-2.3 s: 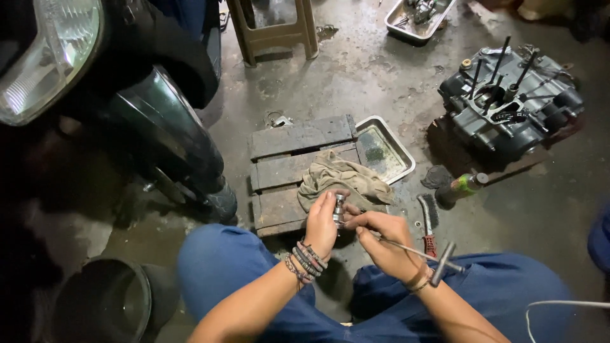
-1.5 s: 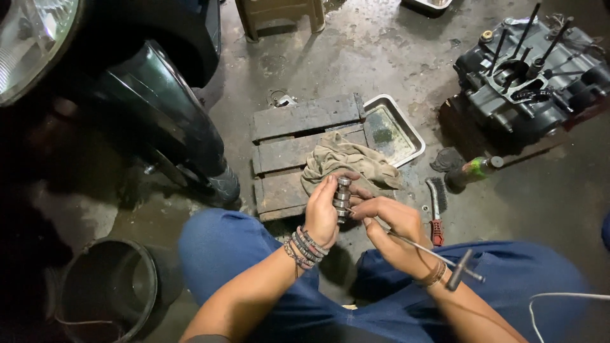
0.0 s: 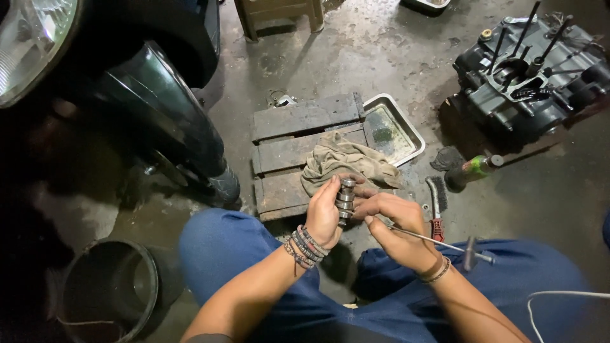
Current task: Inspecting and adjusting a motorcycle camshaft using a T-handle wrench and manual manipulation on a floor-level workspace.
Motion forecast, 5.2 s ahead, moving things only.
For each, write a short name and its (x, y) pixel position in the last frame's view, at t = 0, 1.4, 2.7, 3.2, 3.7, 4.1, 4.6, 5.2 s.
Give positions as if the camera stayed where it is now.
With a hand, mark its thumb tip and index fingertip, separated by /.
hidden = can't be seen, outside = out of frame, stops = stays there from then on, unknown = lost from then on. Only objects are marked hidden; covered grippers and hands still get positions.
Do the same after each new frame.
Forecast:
T-handle wrench: (429, 239) (420, 249) (427, 246) (428, 248) (429, 246) (430, 244) (428, 247) (438, 245)
left hand: (335, 173)/(359, 177) (334, 174)/(355, 177) (342, 177)/(357, 184) (339, 180)/(355, 191) (332, 174)/(353, 187) (333, 176)/(353, 190) (350, 182)/(356, 189) (347, 185)/(358, 195)
right hand: (369, 208)/(354, 216) (364, 212)/(352, 222) (367, 212)/(356, 222) (370, 216)/(358, 226) (369, 213)/(356, 222) (370, 216)/(361, 227) (367, 217)/(354, 225) (377, 218)/(365, 225)

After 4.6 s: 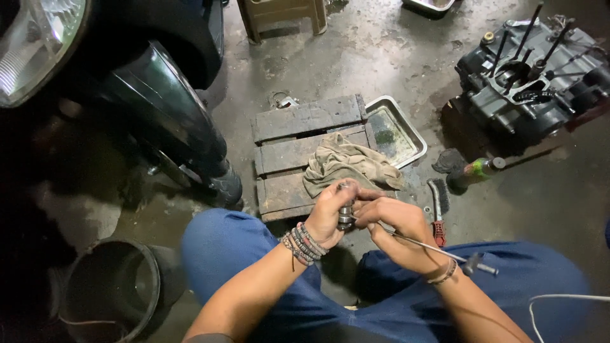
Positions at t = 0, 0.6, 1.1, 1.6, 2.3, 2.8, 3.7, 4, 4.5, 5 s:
T-handle wrench: (429, 247) (439, 245) (431, 249) (434, 242) (432, 241) (425, 234) (422, 230) (419, 233) (419, 229) (426, 231)
left hand: (351, 182)/(358, 189) (348, 185)/(359, 195) (339, 183)/(360, 197) (336, 178)/(356, 195) (329, 176)/(356, 191) (333, 175)/(354, 189) (334, 175)/(353, 187) (337, 176)/(354, 188) (333, 176)/(352, 189) (330, 177)/(351, 187)

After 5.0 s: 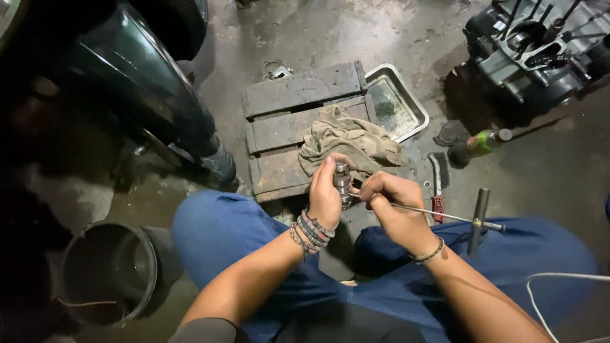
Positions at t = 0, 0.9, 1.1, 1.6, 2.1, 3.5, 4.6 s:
T-handle wrench: (429, 212) (427, 220) (425, 221) (430, 217) (420, 225) (430, 211) (431, 219)
left hand: (329, 156)/(351, 166) (327, 156)/(352, 165) (329, 157)/(355, 167) (327, 154)/(353, 162) (330, 158)/(353, 166) (324, 148)/(353, 165) (317, 150)/(348, 168)
right hand: (375, 194)/(362, 200) (372, 195)/(359, 205) (368, 197)/(355, 207) (374, 195)/(364, 205) (364, 199)/(352, 208) (373, 195)/(364, 206) (372, 200)/(366, 212)

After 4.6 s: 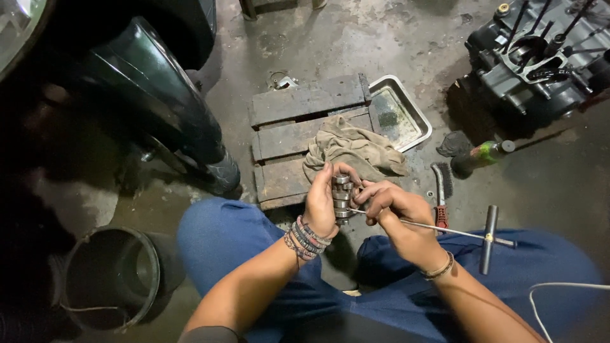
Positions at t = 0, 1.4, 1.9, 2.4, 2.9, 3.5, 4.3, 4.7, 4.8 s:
left hand: (321, 157)/(352, 175) (326, 170)/(361, 192) (334, 168)/(363, 190) (334, 167)/(360, 189) (336, 169)/(360, 188) (336, 172)/(364, 190) (332, 169)/(361, 188) stops

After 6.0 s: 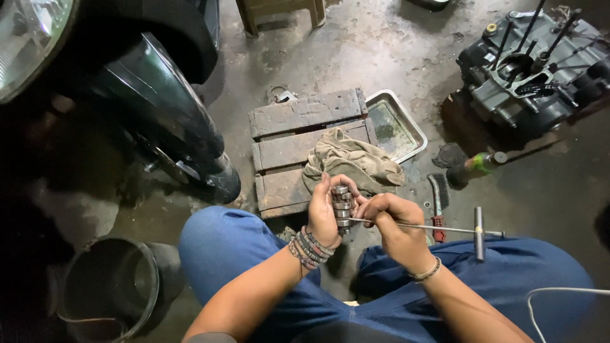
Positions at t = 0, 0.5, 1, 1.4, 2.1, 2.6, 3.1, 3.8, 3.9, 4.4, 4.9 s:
T-handle wrench: (429, 228) (427, 229) (422, 231) (423, 248) (429, 238) (434, 235) (436, 236) (436, 233) (435, 232) (434, 232) (430, 228)
left hand: (321, 168)/(354, 190) (328, 170)/(358, 190) (329, 176)/(356, 191) (316, 176)/(348, 186) (318, 170)/(355, 191) (315, 171)/(356, 193) (319, 173)/(358, 201) (322, 175)/(361, 203) (328, 179)/(361, 206) (339, 185)/(359, 206) (342, 184)/(361, 202)

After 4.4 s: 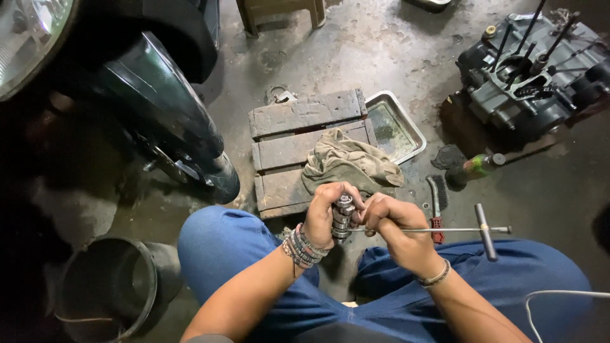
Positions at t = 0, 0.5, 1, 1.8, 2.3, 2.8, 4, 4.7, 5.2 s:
steel camshaft: (342, 218) (344, 216) (342, 218) (343, 214) (345, 213) (345, 213) (345, 204) stops
T-handle wrench: (433, 230) (429, 226) (432, 228) (432, 234) (427, 239) (425, 241) (437, 216) (430, 229) (430, 231)
left hand: (339, 184)/(359, 204) (342, 183)/(361, 201) (341, 186)/(359, 207) (335, 182)/(353, 197) (341, 185)/(360, 199) (340, 184)/(358, 200) (334, 170)/(359, 178) (330, 173)/(352, 188) (332, 173)/(352, 186)
right hand: (373, 217)/(370, 232) (373, 215)/(370, 229) (373, 217)/(369, 232) (373, 216)/(368, 233) (371, 216)/(361, 232) (369, 215)/(360, 232) (387, 210)/(386, 215) (376, 208)/(371, 223) (373, 208)/(368, 222)

